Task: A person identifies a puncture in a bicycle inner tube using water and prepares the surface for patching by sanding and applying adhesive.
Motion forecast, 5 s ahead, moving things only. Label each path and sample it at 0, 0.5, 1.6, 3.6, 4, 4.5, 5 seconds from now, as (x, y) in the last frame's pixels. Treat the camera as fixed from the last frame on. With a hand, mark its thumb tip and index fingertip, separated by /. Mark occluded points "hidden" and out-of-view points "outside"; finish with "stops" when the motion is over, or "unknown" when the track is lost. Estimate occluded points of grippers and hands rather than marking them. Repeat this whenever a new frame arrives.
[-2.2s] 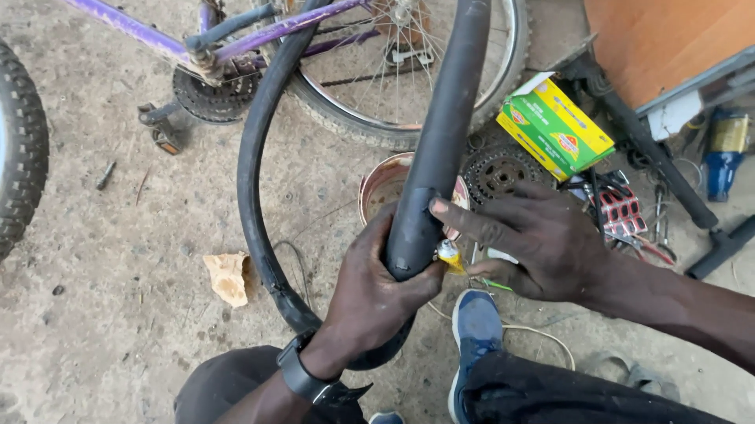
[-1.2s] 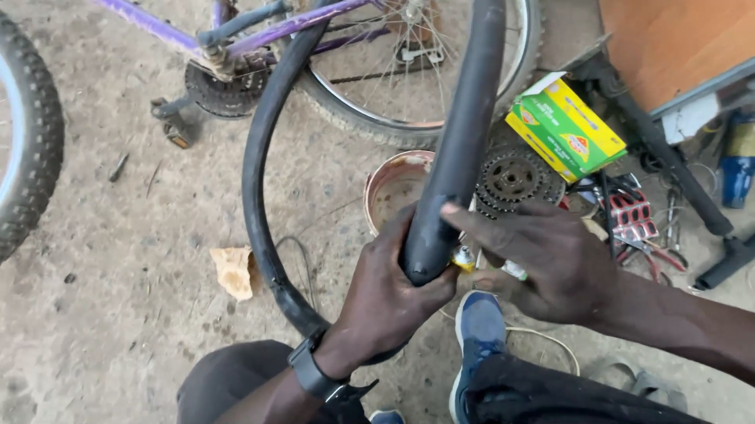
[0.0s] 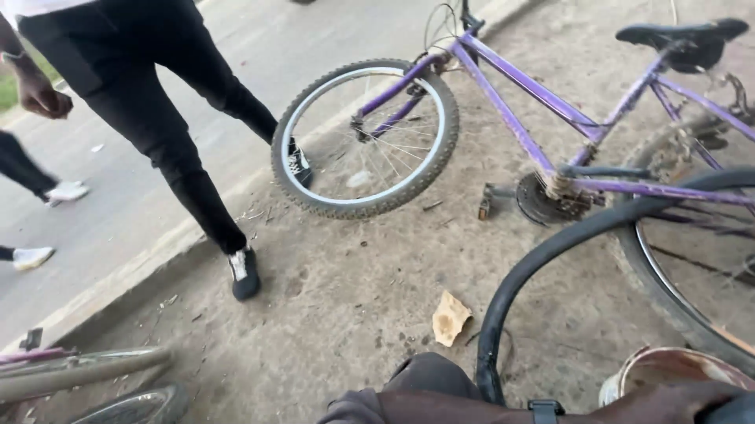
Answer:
black bicycle inner tube: (590, 226) (585, 243) hidden outside (731, 368) (740, 377) outside
left hand: outside (703, 423)/(695, 398) unknown
right hand: (592, 300)/(572, 257) (631, 303)/(603, 266) outside outside outside outside outside

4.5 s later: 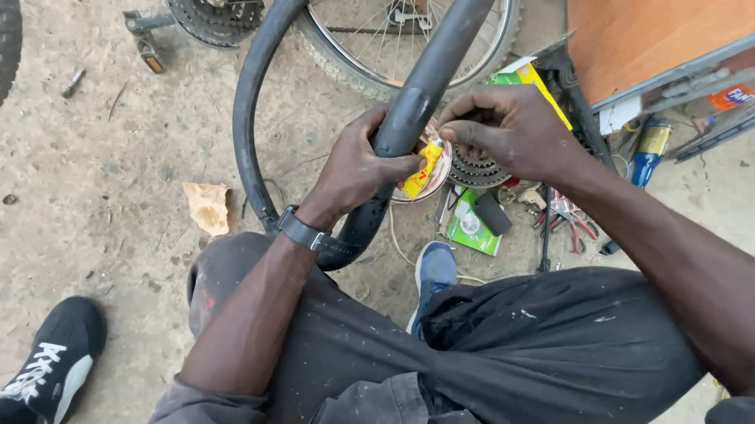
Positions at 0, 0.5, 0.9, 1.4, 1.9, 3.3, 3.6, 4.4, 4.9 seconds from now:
black bicycle inner tube: (413, 106) (429, 78) (436, 74) (432, 84) (442, 136) hidden hidden hidden hidden
yellow glue tube: (422, 168) (429, 164) (428, 156) (429, 155) (566, 116) (577, 174) (577, 174) (577, 174) hidden
left hand: (417, 161)/(407, 120) (427, 155)/(417, 115) (431, 157)/(421, 115) (425, 162)/(426, 124) (429, 193)/(421, 164) (455, 180)/(444, 156) (491, 27)/(553, 50) (424, 404)/(426, 414) unknown
right hand: (446, 133)/(443, 123) (447, 135)/(458, 138) (441, 140)/(442, 142) (454, 140)/(457, 137) (591, 120)/(591, 120) unknown

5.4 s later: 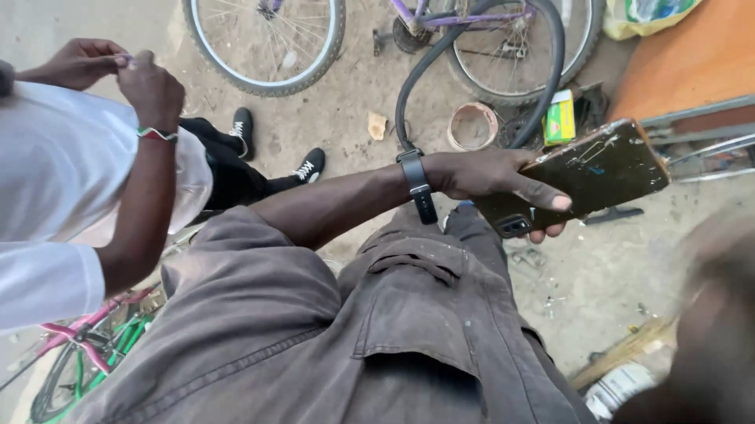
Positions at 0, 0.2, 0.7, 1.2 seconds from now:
dark gold smartphone: (574, 177) (572, 187) (575, 191) (569, 200)
left hand: (566, 208)/(570, 220) (565, 217)/(570, 215) (567, 229)/(562, 225) (551, 240)/(541, 241)
right hand: (651, 306)/(637, 296) (493, 360)/(456, 335) (486, 360)/(452, 344) (344, 338)/(366, 330)

